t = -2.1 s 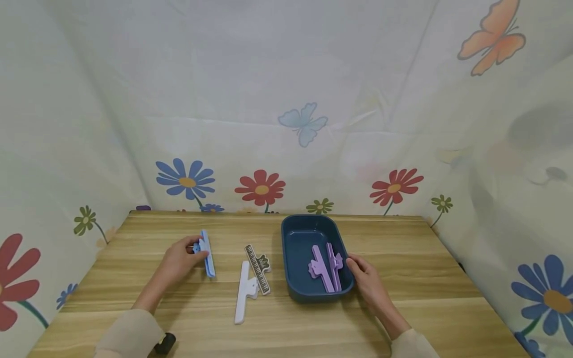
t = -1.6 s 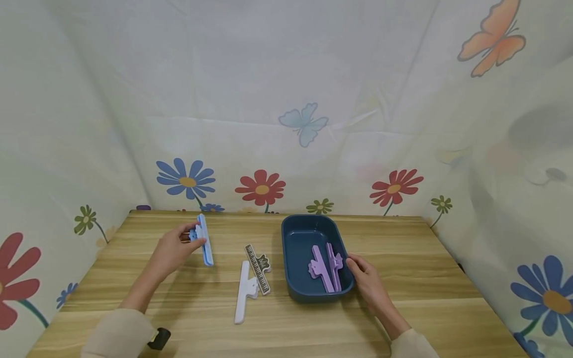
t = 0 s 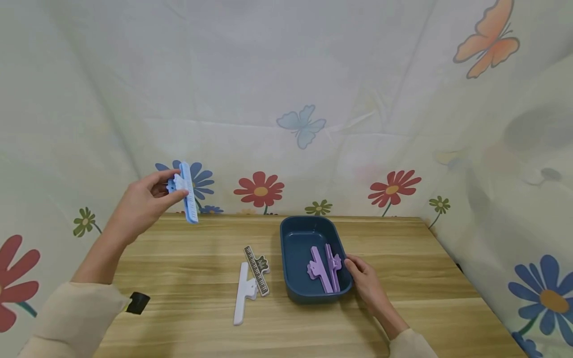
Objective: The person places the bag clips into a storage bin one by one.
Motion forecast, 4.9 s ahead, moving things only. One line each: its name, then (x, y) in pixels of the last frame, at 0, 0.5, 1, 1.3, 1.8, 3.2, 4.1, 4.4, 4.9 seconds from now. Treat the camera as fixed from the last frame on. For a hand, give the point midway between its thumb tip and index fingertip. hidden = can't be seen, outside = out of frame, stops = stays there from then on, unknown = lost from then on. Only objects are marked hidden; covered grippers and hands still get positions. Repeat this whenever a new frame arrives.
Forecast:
light blue bag clip: (186, 191) (196, 192) (222, 199) (242, 203) (271, 210) (303, 226) (294, 249) (293, 253) (295, 264)
left hand: (181, 181) (191, 182) (218, 188) (237, 193) (266, 202) (299, 216) (293, 237) (292, 241) (289, 242)

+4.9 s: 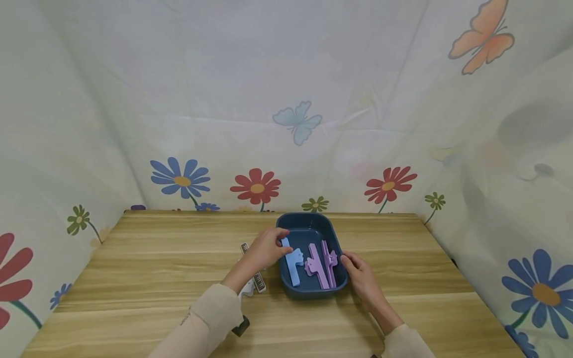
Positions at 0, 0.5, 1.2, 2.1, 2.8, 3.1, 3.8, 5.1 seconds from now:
left hand: (286, 239) (284, 235) (267, 229) (240, 237) (238, 258) (242, 267) (247, 279) (248, 281)

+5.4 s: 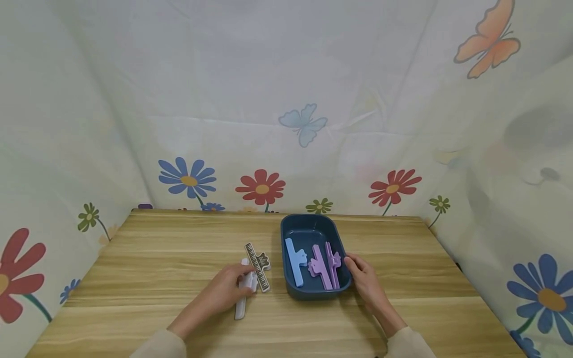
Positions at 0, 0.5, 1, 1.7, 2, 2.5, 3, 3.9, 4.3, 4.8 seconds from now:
plain white bag clip: (244, 287) (246, 284) (245, 270) (241, 229) (241, 213) (240, 202) (250, 206) (288, 219) (304, 224) (311, 229)
left hand: (251, 278) (247, 265) (245, 253) (239, 213) (238, 197) (238, 186) (246, 191) (286, 202) (301, 208) (310, 213)

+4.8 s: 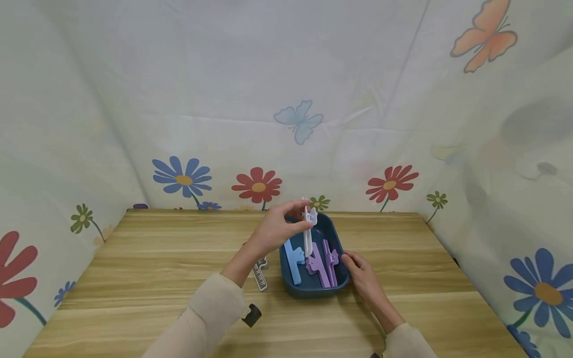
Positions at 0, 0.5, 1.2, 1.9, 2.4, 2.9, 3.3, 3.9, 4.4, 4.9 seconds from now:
plain white bag clip: (308, 228) (305, 235) (298, 247) (291, 263) stops
left hand: (306, 212) (302, 219) (296, 231) (292, 239) (288, 237) (281, 235) (271, 237) (258, 241) (256, 247) (259, 252)

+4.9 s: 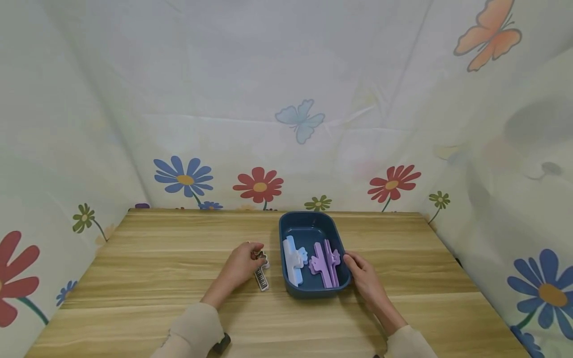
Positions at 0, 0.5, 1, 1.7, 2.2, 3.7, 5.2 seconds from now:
black and white patterned bag clip: (259, 268) (259, 268) (260, 267) (261, 267) (262, 252) (259, 190) (276, 199)
left hand: (260, 251) (261, 255) (261, 256) (261, 252) (260, 235) (256, 173) (274, 186)

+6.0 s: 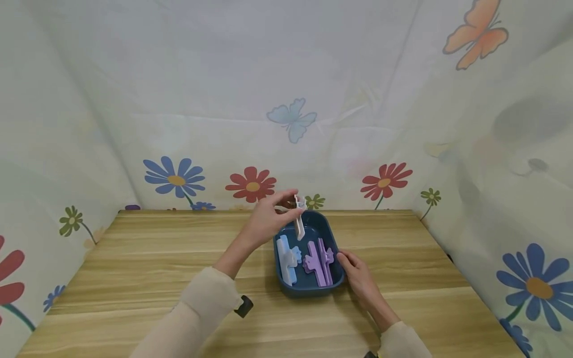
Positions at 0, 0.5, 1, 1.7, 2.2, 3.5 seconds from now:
black and white patterned bag clip: (299, 216) (317, 229) (327, 238) (325, 247) (324, 254) (321, 262)
left hand: (295, 200) (312, 212) (323, 220) (321, 230) (321, 237) (304, 231)

